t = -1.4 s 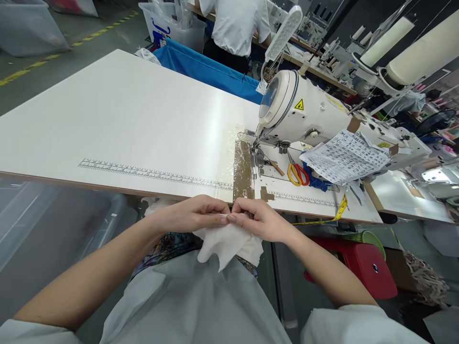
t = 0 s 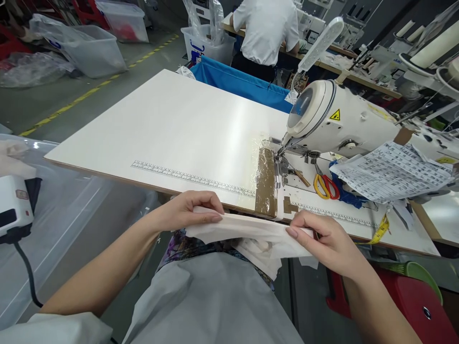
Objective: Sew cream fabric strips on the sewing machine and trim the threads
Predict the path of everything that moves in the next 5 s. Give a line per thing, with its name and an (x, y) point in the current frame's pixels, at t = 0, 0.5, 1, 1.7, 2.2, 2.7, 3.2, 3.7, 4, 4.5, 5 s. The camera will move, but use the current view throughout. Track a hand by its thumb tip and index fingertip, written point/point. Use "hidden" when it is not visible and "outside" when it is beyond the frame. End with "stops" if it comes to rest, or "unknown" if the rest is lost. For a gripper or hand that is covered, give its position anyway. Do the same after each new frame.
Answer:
cream fabric strip: (250, 230) (257, 255) (257, 255) (270, 239) (252, 225) (239, 205) (240, 227) (240, 228) (235, 230) stops
red and yellow scissors: (324, 184) (324, 184) (324, 184) (324, 184) (324, 184) (324, 179) (312, 231) (285, 228) (284, 228) (279, 230) (277, 230)
left hand: (220, 218)/(217, 219) (215, 220)/(209, 222) (218, 222)/(229, 217) (223, 203)/(218, 203) (228, 175)/(224, 184) (254, 189)/(245, 194) (256, 211)/(255, 216) (252, 217)/(245, 221) (251, 217)/(248, 223) (247, 219)/(241, 229) (250, 220)/(249, 228)
right hand: (290, 228)/(298, 240) (302, 270)/(314, 285) (305, 268)/(314, 282) (319, 251)/(322, 261) (268, 237)/(266, 246) (326, 184)/(325, 182) (302, 233)/(316, 229) (285, 234)/(296, 228) (286, 232)/(300, 232) (277, 234)/(293, 230) (273, 233)/(286, 227)

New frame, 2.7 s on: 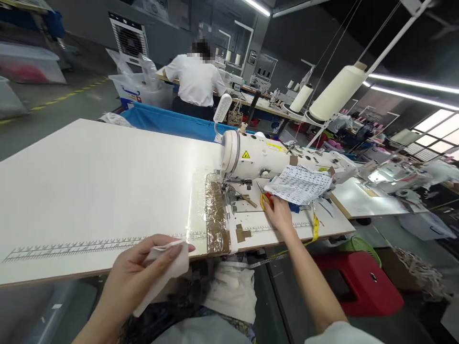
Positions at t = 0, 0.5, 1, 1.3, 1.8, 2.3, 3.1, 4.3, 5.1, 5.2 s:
cream fabric strip: (169, 268) (180, 290) (180, 291) (174, 297) (179, 299) (176, 300) (185, 294) (151, 324) hidden hidden
red and yellow scissors: (265, 198) (258, 256) (230, 267) (230, 267) (226, 272) (226, 271) (252, 234) (266, 201) stops
left hand: (183, 243)/(180, 247) (196, 263)/(199, 267) (191, 272)/(189, 277) (190, 273)/(192, 279) (187, 276)/(184, 290) (190, 276)/(193, 284) (196, 273)/(196, 283) (134, 325)/(147, 294) (187, 314)/(191, 307) (208, 317)/(204, 327)
right hand: (267, 202)/(268, 200) (252, 262)/(263, 252) (233, 273)/(242, 261) (235, 270)/(246, 264) (226, 276)/(240, 265) (223, 276)/(235, 263) (238, 236)/(254, 236) (174, 310)/(162, 297) (230, 311)/(231, 312) (229, 313)/(231, 316)

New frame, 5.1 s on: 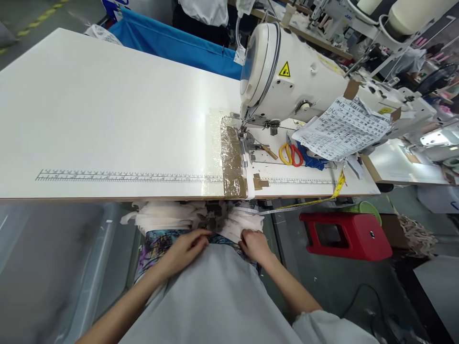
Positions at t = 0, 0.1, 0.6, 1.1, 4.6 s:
cream fabric strip: hidden hidden (222, 268) (209, 178) (207, 183)
left hand: (207, 239)/(210, 235) (224, 244)/(221, 249) (238, 245)/(220, 255) (76, 163)/(80, 166) unknown
right hand: (242, 242)/(243, 242) (241, 243)/(243, 245) (239, 242)/(237, 246) (309, 179)/(304, 181) (277, 192)/(274, 179)

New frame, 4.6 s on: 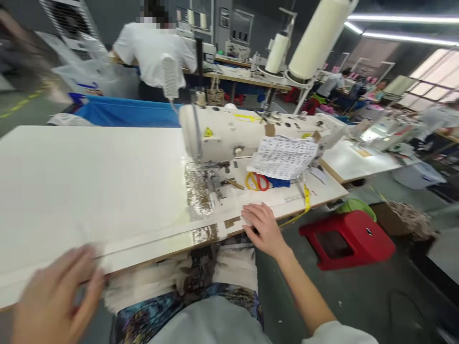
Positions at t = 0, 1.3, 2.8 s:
cream fabric strip: (169, 239) (131, 276) (131, 312)
right hand: (246, 225)/(240, 213) (162, 267)/(171, 279) (136, 276)/(156, 266)

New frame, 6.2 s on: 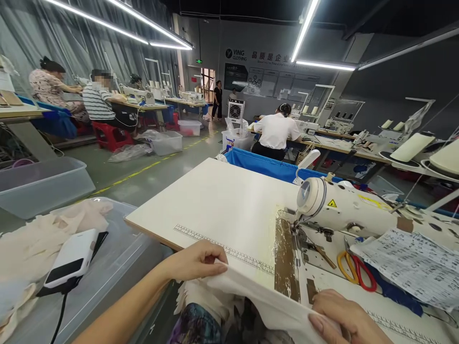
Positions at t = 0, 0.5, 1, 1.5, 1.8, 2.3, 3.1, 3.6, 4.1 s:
cream fabric strip: (265, 301) (277, 308) (257, 313) (254, 282) (254, 292) (258, 303) (254, 309) (255, 318) (259, 319)
red and yellow scissors: (354, 267) (354, 267) (354, 267) (350, 262) (370, 293) (314, 317) (301, 314) (295, 318) (304, 326)
left hand: (228, 269)/(222, 274) (234, 255)/(226, 262) (248, 241)/(245, 247) (265, 246)/(260, 257) (262, 256)/(261, 266) (271, 286)/(267, 293) (268, 291)/(267, 301) (269, 302)/(269, 309) (275, 305)/(269, 316)

